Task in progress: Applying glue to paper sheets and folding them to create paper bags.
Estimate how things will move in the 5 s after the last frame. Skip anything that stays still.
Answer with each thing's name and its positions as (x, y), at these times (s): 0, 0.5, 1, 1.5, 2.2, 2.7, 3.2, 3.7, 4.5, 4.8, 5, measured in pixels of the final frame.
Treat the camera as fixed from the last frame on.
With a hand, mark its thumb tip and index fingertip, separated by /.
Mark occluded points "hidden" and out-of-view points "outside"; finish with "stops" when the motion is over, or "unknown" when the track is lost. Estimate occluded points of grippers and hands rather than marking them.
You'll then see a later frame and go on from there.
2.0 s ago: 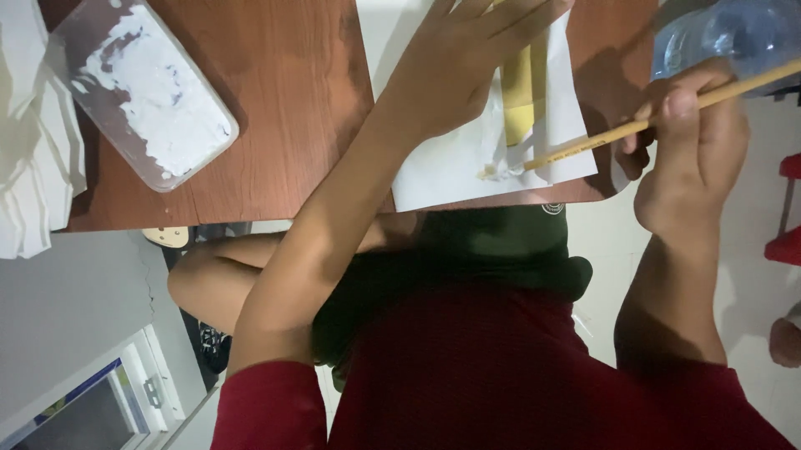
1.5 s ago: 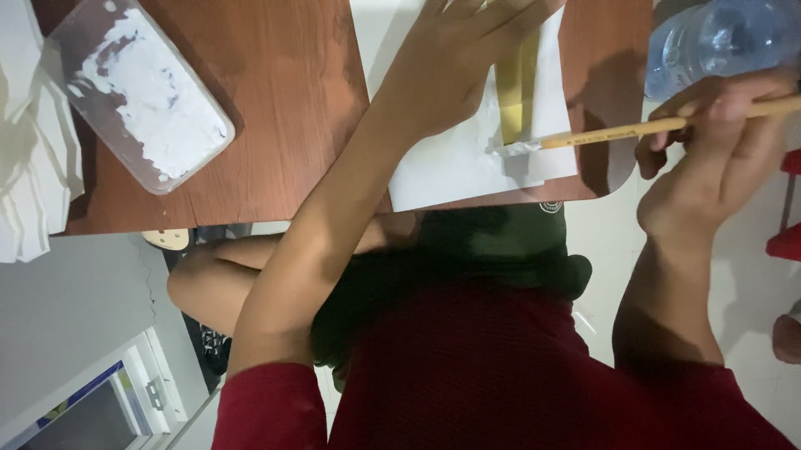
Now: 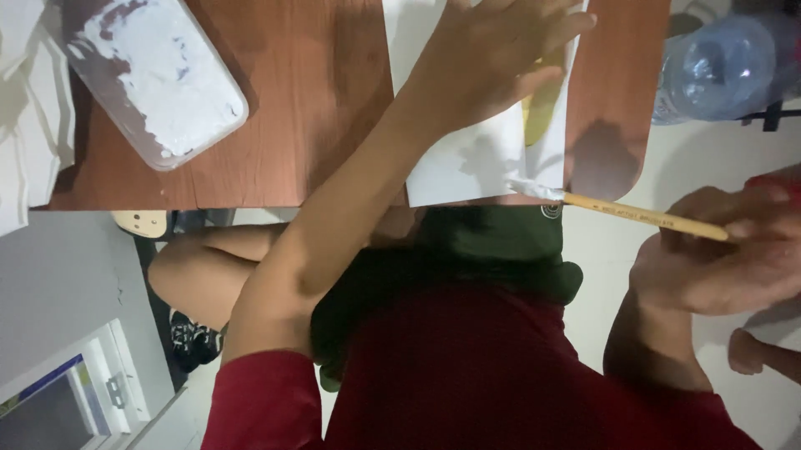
long wooden glue brush: (670, 221) (679, 183) (675, 144) (682, 142) (402, 169) (411, 203) (357, 92) (173, 0) outside stops
white paper sheet for a bag: (486, 125) (496, 117) (501, 116) (504, 115) (514, 72) (501, 72) (487, 56) (484, 46) (507, 68) (504, 61) (505, 62)
left hand: (550, 61)/(588, 18) (585, 56)/outside (585, 58)/(572, 6) (590, 55)/(579, 3) (522, 46)/(543, 19) (560, 69)/(569, 48) (517, 65)/outside (394, 13)/outside (501, 105)/(481, 29) (491, 141)/(485, 25) (481, 143)/(489, 29)
right hand: (786, 254)/(737, 222) (767, 208)/(731, 187) (747, 126)/(704, 134) (747, 118)/(703, 135) (373, 171)/(362, 150) (368, 195)/(369, 185) (344, 95)/(353, 68) outside (549, 179)/(591, 139) (547, 180)/(572, 144) (547, 172)/(563, 147)

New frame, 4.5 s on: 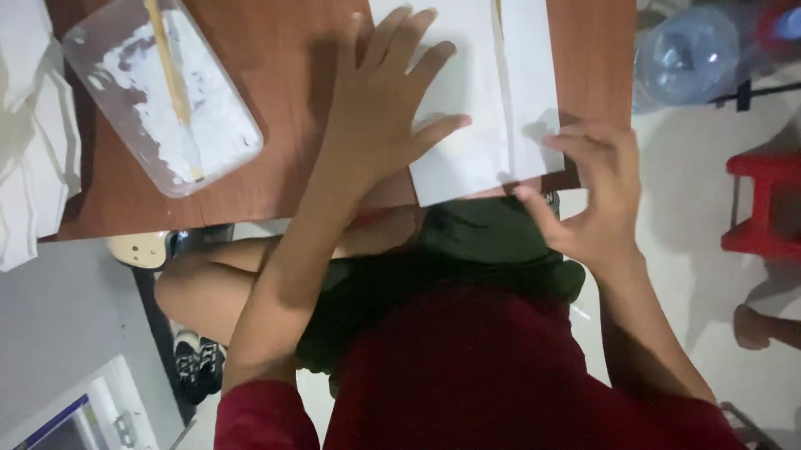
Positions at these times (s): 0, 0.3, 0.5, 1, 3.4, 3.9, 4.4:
left hand: (471, 118)/(446, 54) (466, 150)/(450, 50) (457, 154)/(453, 53) (462, 157)/(452, 54) outside unknown
right hand: (521, 180)/(551, 141) (519, 181)/(537, 147) (518, 174)/(530, 151) (521, 175)/(518, 161) (504, 191)/(506, 188) (497, 189)/(501, 190) (507, 192)/(504, 188)

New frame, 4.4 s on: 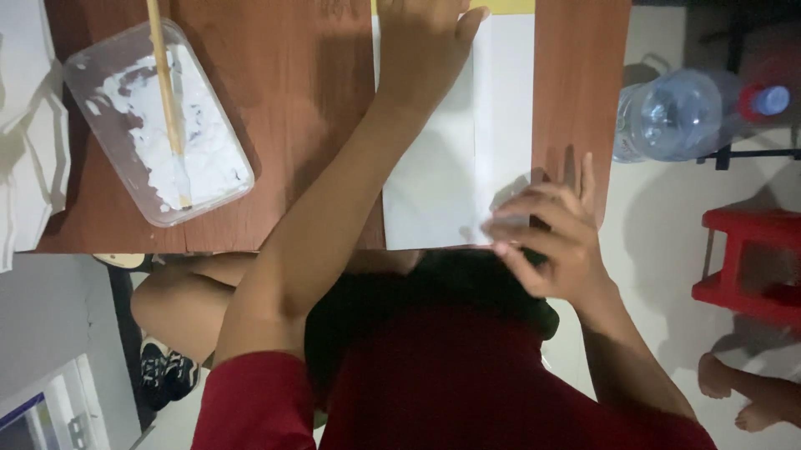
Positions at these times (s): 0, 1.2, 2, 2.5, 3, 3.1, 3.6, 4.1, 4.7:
white paper sheet for a bag: (457, 129) (462, 128) (456, 121) (446, 118) (448, 116) (448, 114) (445, 144) (448, 143) (446, 135)
left hand: outside/(464, 0) outside (423, 230)/(451, 194) (417, 208)/(440, 184) (413, 187)/(438, 161) (416, 183)/(440, 160) (408, 186)/(440, 147) (432, 191)/(454, 140) (444, 144)/(429, 149)
right hand: (492, 236)/(490, 230) (510, 254)/(517, 215) (551, 181)/(561, 154) (543, 182)/(557, 153) (546, 176)/(560, 149) (545, 175)/(561, 148) (525, 196)/(522, 168) (477, 178)/(480, 148) (467, 163)/(477, 158)

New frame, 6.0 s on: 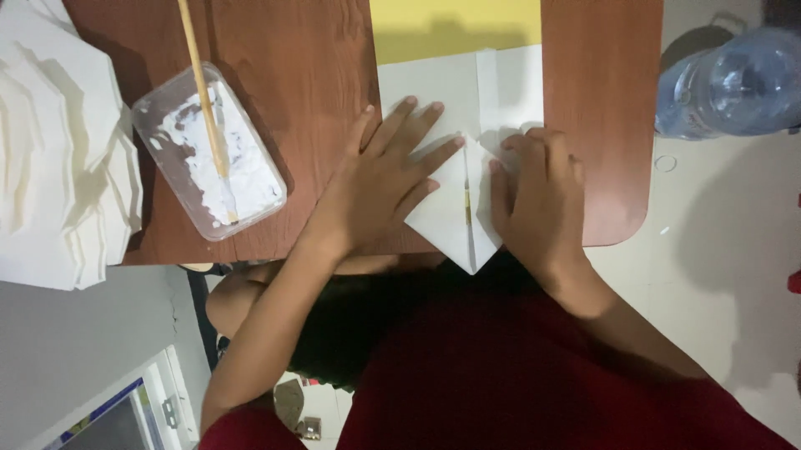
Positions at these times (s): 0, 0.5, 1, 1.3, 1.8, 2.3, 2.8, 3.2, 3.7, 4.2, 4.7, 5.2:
long wooden glue brush: (200, 81) (200, 81) (200, 81) (200, 81) (200, 81) (200, 81) (200, 81) (166, 120) (195, 145) (594, 83) (631, 181) (605, 187)
white paper sheet for a bag: (463, 148) (460, 153) (458, 149) (461, 150) (445, 140) (428, 167) (416, 159) (408, 155) (404, 166) (427, 133) (444, 132) (438, 127)
left hand: (435, 179)/(454, 135) (424, 177)/(454, 134) (427, 181)/(448, 132) (435, 186)/(449, 131) (423, 161)/(437, 119) (404, 164)/(397, 144) (408, 180)/(399, 160) (403, 180)/(393, 153) (389, 190)/(377, 169) (396, 180)/(399, 129) (408, 173)/(435, 114) (423, 173)/(429, 103)
right hand: (499, 166)/(507, 141) (491, 170)/(509, 139) (492, 276)/(478, 249) (473, 281)/(461, 251) (491, 285)/(481, 268) (227, 73)/(222, 90) (146, 72)/(172, 85) (184, 29)/(202, 40) (246, 92)/(260, 91) (758, 74)/(720, 80) (657, 185)/(654, 173) (635, 193)/(638, 179)

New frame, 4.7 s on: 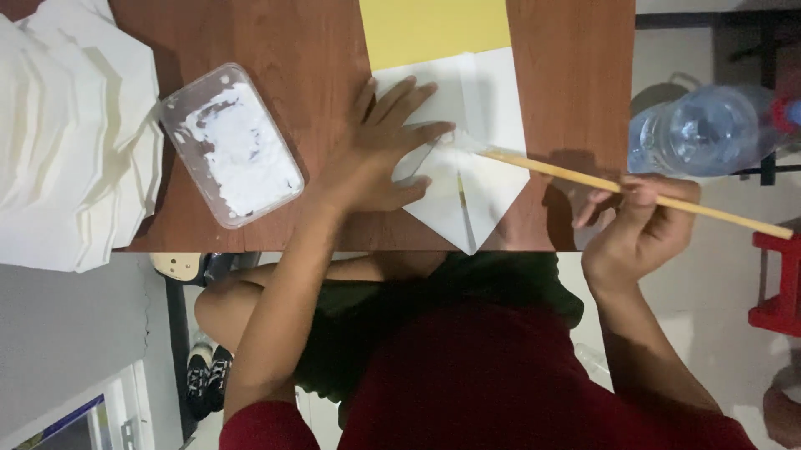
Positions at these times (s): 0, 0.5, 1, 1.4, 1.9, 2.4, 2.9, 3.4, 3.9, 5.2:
long wooden glue brush: (619, 188) (602, 192) (590, 187) (600, 179) (598, 182) (609, 186) (588, 209) (599, 174) (544, 108) (232, 88)
white paper sheet for a bag: (453, 144) (448, 139) (447, 136) (445, 138) (454, 127) (454, 127) (449, 128) (450, 127) (449, 132) (459, 139)
left hand: (418, 179)/(447, 128) (432, 180)/(441, 118) (432, 180)/(441, 118) (431, 179)/(437, 115) (435, 177)/(441, 110) (430, 176)/(443, 112) (438, 182)/(440, 107) (438, 181)/(443, 107) (434, 187)/(435, 118) (456, 133)/(453, 124)
right hand: (641, 191)/(637, 183) (623, 198)/(623, 187) (617, 194)/(616, 184) (635, 193)/(621, 175) (635, 194)/(622, 179) (663, 199)/(649, 186) (619, 217)/(612, 196) (637, 194)/(624, 171) (663, 122)/(626, 106) (471, 224)/(460, 186)

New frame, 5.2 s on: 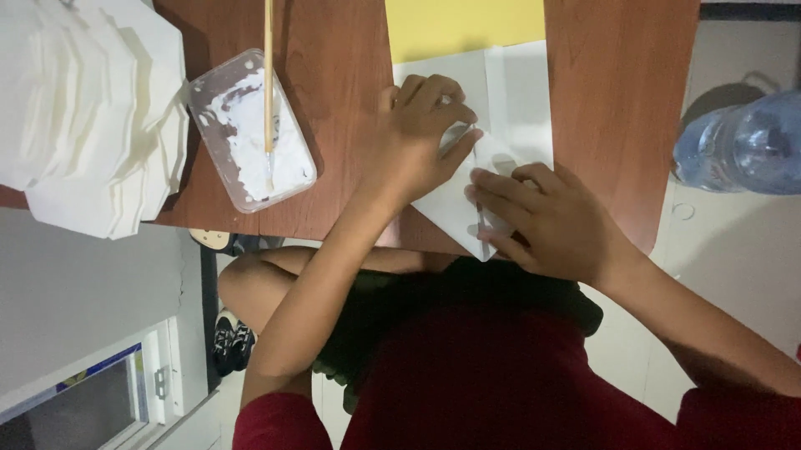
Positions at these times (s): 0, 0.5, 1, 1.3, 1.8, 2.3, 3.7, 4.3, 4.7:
white paper sheet for a bag: (476, 140) (476, 138) (471, 137) (470, 134) (457, 139) stops
left hand: (474, 133)/(471, 124) (472, 135)/(473, 135) (470, 157)/(469, 145) (458, 176)/(459, 155) (429, 177)/(425, 164) (427, 178)/(428, 167) (420, 185)/(415, 169) (459, 187)/(416, 172) (457, 190)/(417, 171)
right hand: (480, 229)/(472, 189) (474, 239)/(468, 186) (467, 247)/(470, 180) (498, 226)/(484, 196) (467, 161)/(468, 126) (457, 141)/(449, 134) (478, 203)/(472, 203) (483, 189)/(478, 146) (476, 184)/(480, 141)

